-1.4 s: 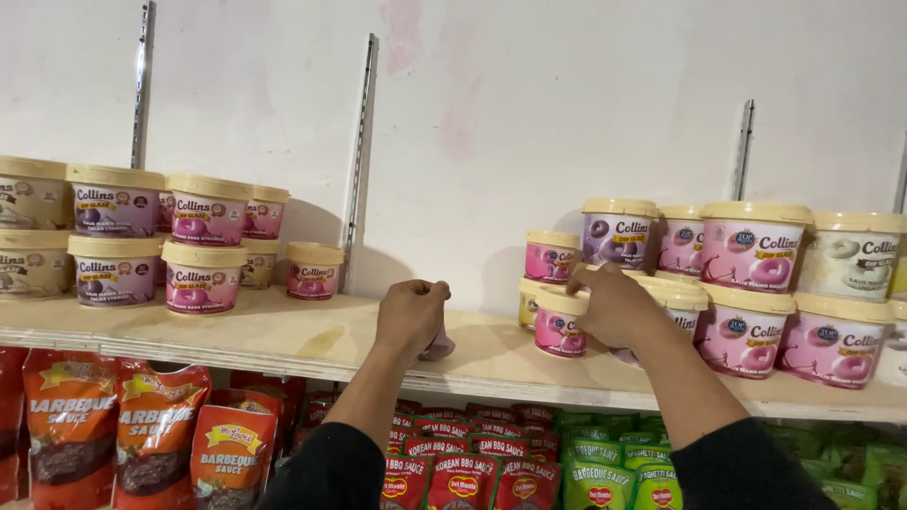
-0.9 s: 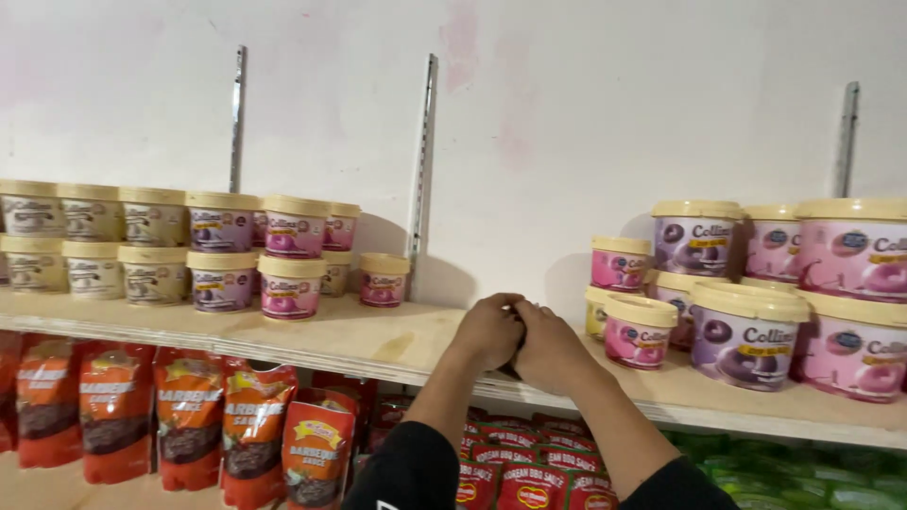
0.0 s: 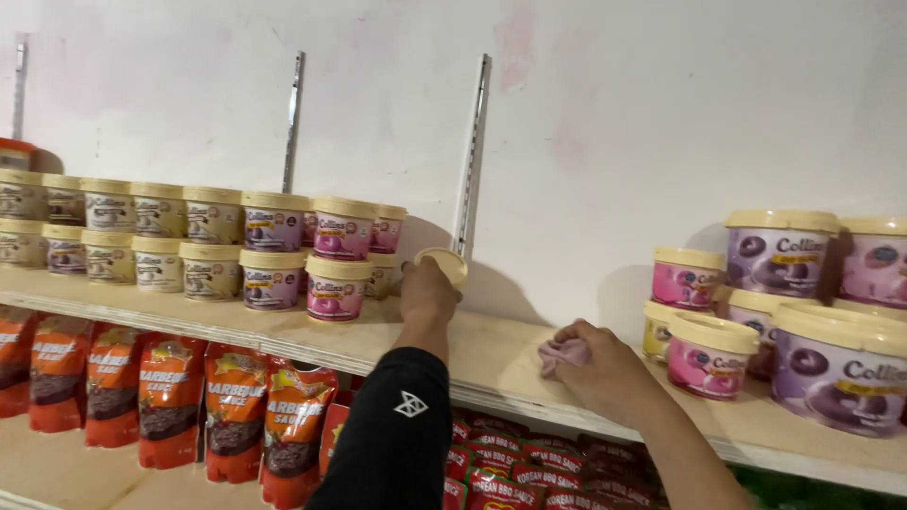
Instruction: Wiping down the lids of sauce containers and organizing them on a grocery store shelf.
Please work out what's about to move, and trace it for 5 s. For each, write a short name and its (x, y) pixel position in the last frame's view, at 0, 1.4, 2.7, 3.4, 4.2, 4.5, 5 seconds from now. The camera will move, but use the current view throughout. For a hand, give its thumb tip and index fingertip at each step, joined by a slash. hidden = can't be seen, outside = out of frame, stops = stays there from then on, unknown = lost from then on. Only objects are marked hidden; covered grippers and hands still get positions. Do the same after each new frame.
pale purple cleaning cloth: (561, 356) (586, 312) (573, 312) (556, 297) (588, 279) (570, 334) (573, 360)
small pink Collins tub with cream lid: (441, 275) (578, 305) (575, 296) (545, 267) (564, 264) (564, 271) (610, 293)
left hand: (456, 298)/(435, 276) (602, 356)/(568, 277) (587, 326)/(568, 262) (570, 244)/(539, 266) (573, 274)/(558, 275) (564, 278)/(536, 273) (592, 320)/(557, 271)
right hand: (552, 371)/(553, 349) (619, 305)/(592, 292) (577, 324)/(565, 320) (556, 326)/(548, 288) (577, 284)/(569, 276) (567, 342)/(572, 344) (562, 304)/(622, 284)

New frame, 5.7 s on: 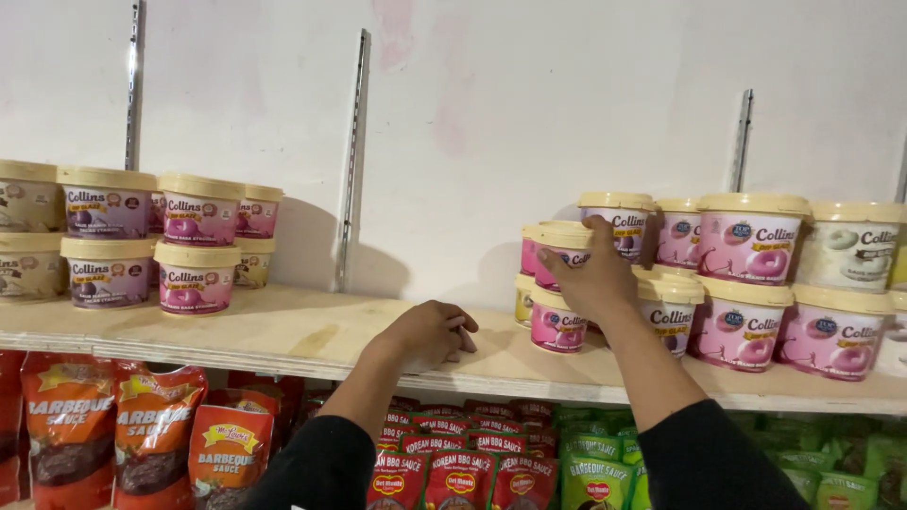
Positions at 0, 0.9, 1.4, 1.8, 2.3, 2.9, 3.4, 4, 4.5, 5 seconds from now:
small pink Collins tub with cream lid: (558, 322) (558, 322) (530, 305) (491, 285) (476, 284) (487, 289) (489, 283) (508, 289) (514, 287) (517, 280)
small pink Collins tub with cream lid: (563, 255) (554, 259) (531, 252) (495, 243) (483, 239) (490, 242) (492, 235) (513, 243) (523, 243) (526, 240)
pink Collins tub with blue badge: (531, 251) (531, 251) (537, 246) (540, 243) (540, 244) (566, 248) (570, 245) (563, 250) stops
small yellow Collins tub: (523, 300) (523, 300) (531, 297) (535, 295) (537, 298) (560, 307) stops
left hand: (461, 349)/(474, 337) (535, 326)/(492, 291) (556, 329)/(512, 306) (517, 307)/(472, 290) (504, 301)/(460, 289) (494, 328)/(479, 320) (491, 321)/(478, 314) (507, 321)/(498, 316) (516, 310)/(512, 308) (528, 309)/(522, 310)
right hand: (537, 253)/(579, 224) (545, 254)/(563, 240) (570, 245)/(571, 220) (520, 279)/(576, 249) (525, 293)/(578, 257) (539, 341)/(614, 266) (549, 341)/(611, 270) (547, 345)/(582, 319) (556, 348)/(574, 325) (549, 345)/(568, 320)

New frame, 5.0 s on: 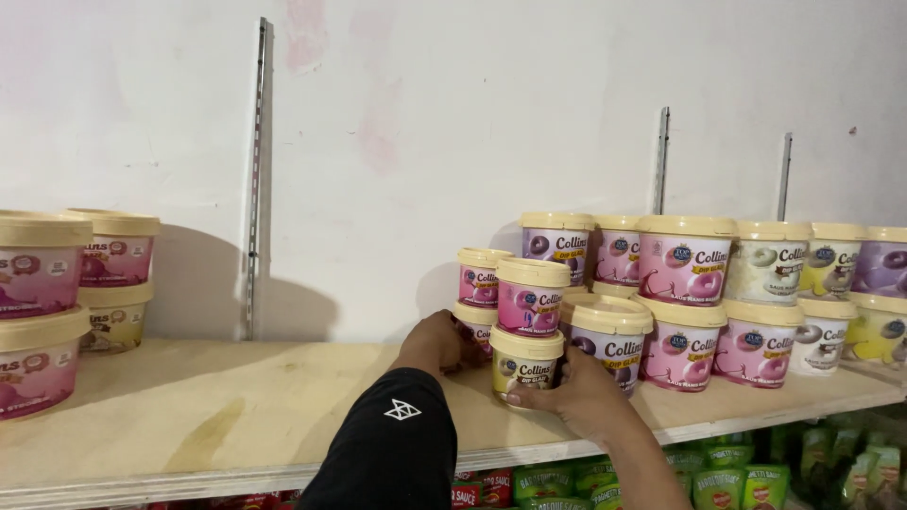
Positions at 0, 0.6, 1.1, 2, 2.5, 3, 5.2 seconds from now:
pale purple cleaning cloth: hidden hidden hidden hidden (384, 372) (356, 393) (365, 276)
pink Collins tub with cream lid: (31, 264) (31, 264) (31, 264) (31, 264) (31, 264) (31, 264) (317, 344)
left hand: (477, 350)/(469, 349) (475, 354)/(467, 352) (480, 354)/(469, 353) (442, 375)/(430, 383) (394, 398)/(385, 368) (226, 390)/(231, 372) (334, 390)/(320, 313)
right hand: (515, 402)/(529, 364) (517, 402)/(527, 363) (511, 406)/(522, 358) (517, 393)/(547, 318) (388, 435)/(386, 339) (355, 408)/(351, 396) (333, 332)/(340, 278)

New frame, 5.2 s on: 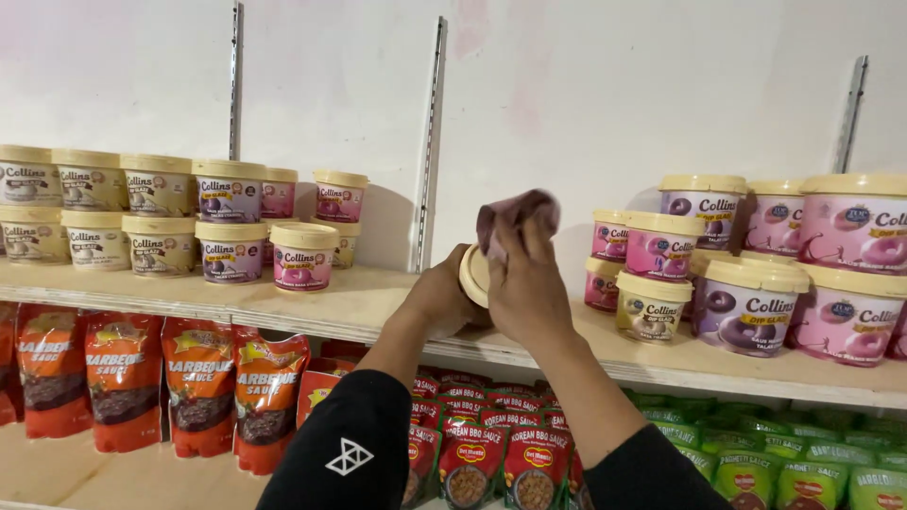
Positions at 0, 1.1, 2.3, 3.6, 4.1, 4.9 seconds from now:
pale purple cleaning cloth: (516, 220) (426, 230) hidden (408, 300) (415, 311) (426, 326)
pink Collins tub with cream lid: (479, 276) hidden (458, 261) (473, 278) (480, 295) (523, 292)
left hand: (489, 310)/(482, 255) (450, 267)/(429, 252) (478, 278)/(467, 261) (397, 245)/(387, 243) (439, 291)/(427, 288) (428, 304)/(411, 302)
right hand: (492, 255)/(498, 221) (431, 276)/(424, 244) (476, 231)/(472, 251) (469, 287)/(498, 235) (491, 287)/(511, 264) (547, 289)/(538, 270)

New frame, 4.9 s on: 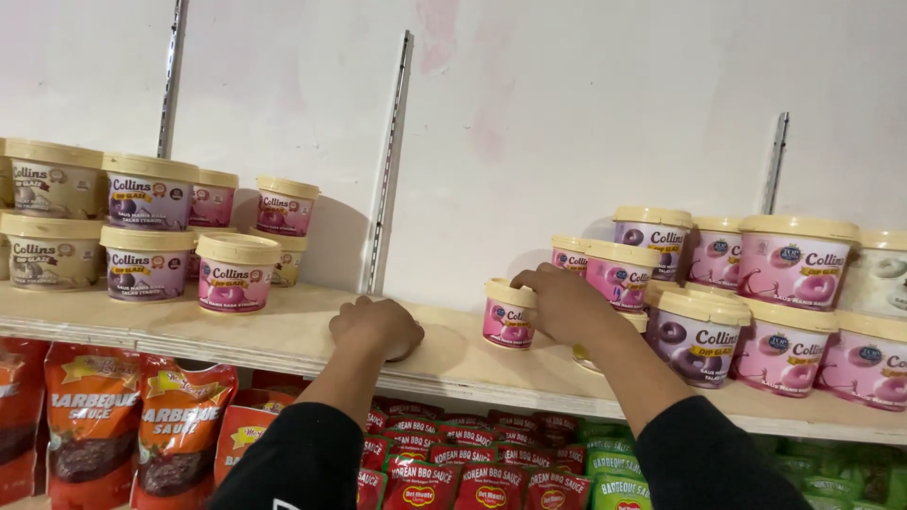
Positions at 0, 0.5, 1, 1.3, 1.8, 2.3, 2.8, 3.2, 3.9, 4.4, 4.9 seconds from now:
pale purple cleaning cloth: (404, 350) hidden hidden hidden hidden hidden hidden (411, 319) (410, 330) (433, 335) (456, 306)
pink Collins tub with cream lid: (510, 315) (514, 309) (508, 305) (505, 306) (504, 304) (506, 306) (493, 304) (527, 292) stops
small pink Collins tub with cream lid: (285, 207) (285, 207) (285, 207) (285, 207) (285, 207) (285, 207) (285, 207) (285, 207) (275, 202) (294, 204) (375, 197)
left hand: (410, 325)/(387, 322) (406, 325)/(386, 322) (399, 326)/(386, 321) (397, 331)/(382, 326) (402, 330)/(383, 325) (410, 330)/(383, 325) (412, 324)/(385, 323) (412, 304)/(408, 287) (313, 238)/(310, 219) (312, 206)/(301, 188) (400, 221)/(365, 195)
right hand: (533, 312)/(523, 291) (536, 315)/(527, 298) (519, 301)/(519, 293) (518, 307)/(518, 300) (521, 312)/(518, 295) (527, 328)/(520, 295) (492, 299)/(489, 274) (410, 344)/(413, 281) (410, 339)/(426, 346) (434, 338)/(444, 355) (462, 310)/(466, 315)

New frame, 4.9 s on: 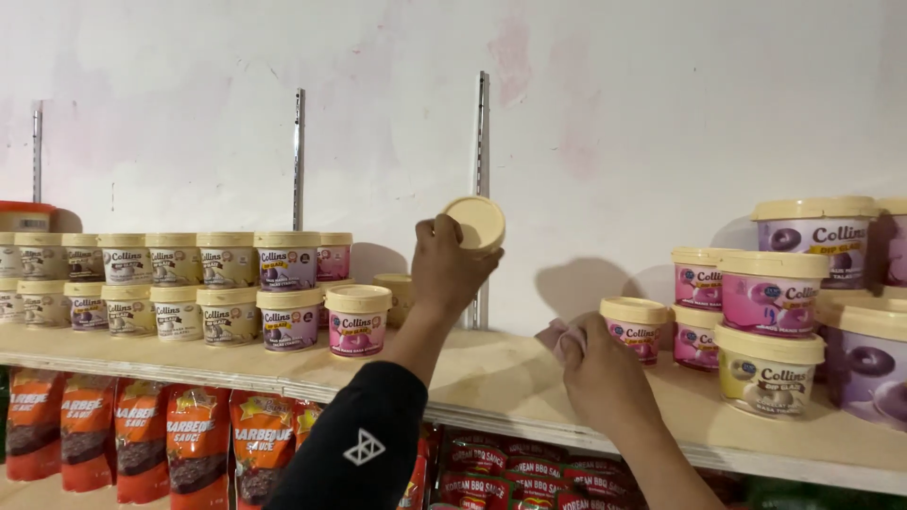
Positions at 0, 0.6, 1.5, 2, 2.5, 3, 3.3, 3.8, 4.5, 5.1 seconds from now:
pale purple cleaning cloth: (561, 337) (574, 302) (529, 356) (526, 328) (542, 297) hidden hidden hidden (495, 382) hidden
small pink Collins tub with cream lid: (472, 232) (537, 341) (526, 323) (493, 308) (495, 304) (483, 301) (483, 298) (514, 306) (536, 325) (537, 337)
left hand: (495, 254)/(458, 235) (578, 388)/(548, 299) (548, 356)/(529, 288) (514, 285)/(498, 302) (540, 318)/(508, 298) (507, 283)/(494, 299) (521, 298)/(499, 290) (537, 312)/(517, 300) (525, 294)/(525, 298) (528, 341)/(544, 343)
right hand: (566, 342)/(574, 345) (565, 318)/(569, 309) (566, 349)/(527, 336) (529, 344)/(506, 306) (539, 327)/(533, 286) (535, 333)/(521, 294) (537, 339)/(521, 287) (554, 327)/(548, 282) (522, 333)/(578, 306) (531, 349)/(591, 280)

